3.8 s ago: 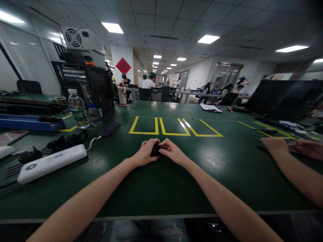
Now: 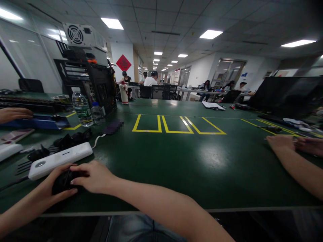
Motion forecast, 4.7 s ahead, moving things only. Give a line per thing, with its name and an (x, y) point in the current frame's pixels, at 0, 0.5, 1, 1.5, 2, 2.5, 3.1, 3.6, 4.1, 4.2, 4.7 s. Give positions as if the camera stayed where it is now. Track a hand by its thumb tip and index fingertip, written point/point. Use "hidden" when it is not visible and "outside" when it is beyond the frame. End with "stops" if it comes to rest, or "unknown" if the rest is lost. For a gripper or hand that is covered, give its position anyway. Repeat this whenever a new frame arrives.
small black plastic device: (64, 182) (139, 149) (160, 146) stops
left hand: (76, 183)/(76, 166) (145, 157)/(143, 142) (164, 154)/(166, 138) stops
right hand: (71, 182)/(71, 169) (143, 151)/(142, 145) (165, 150)/(164, 142) (165, 148)/(163, 142) (165, 147)/(163, 142) (165, 146)/(164, 143) (164, 149)/(163, 142) (164, 145)/(162, 142) stops

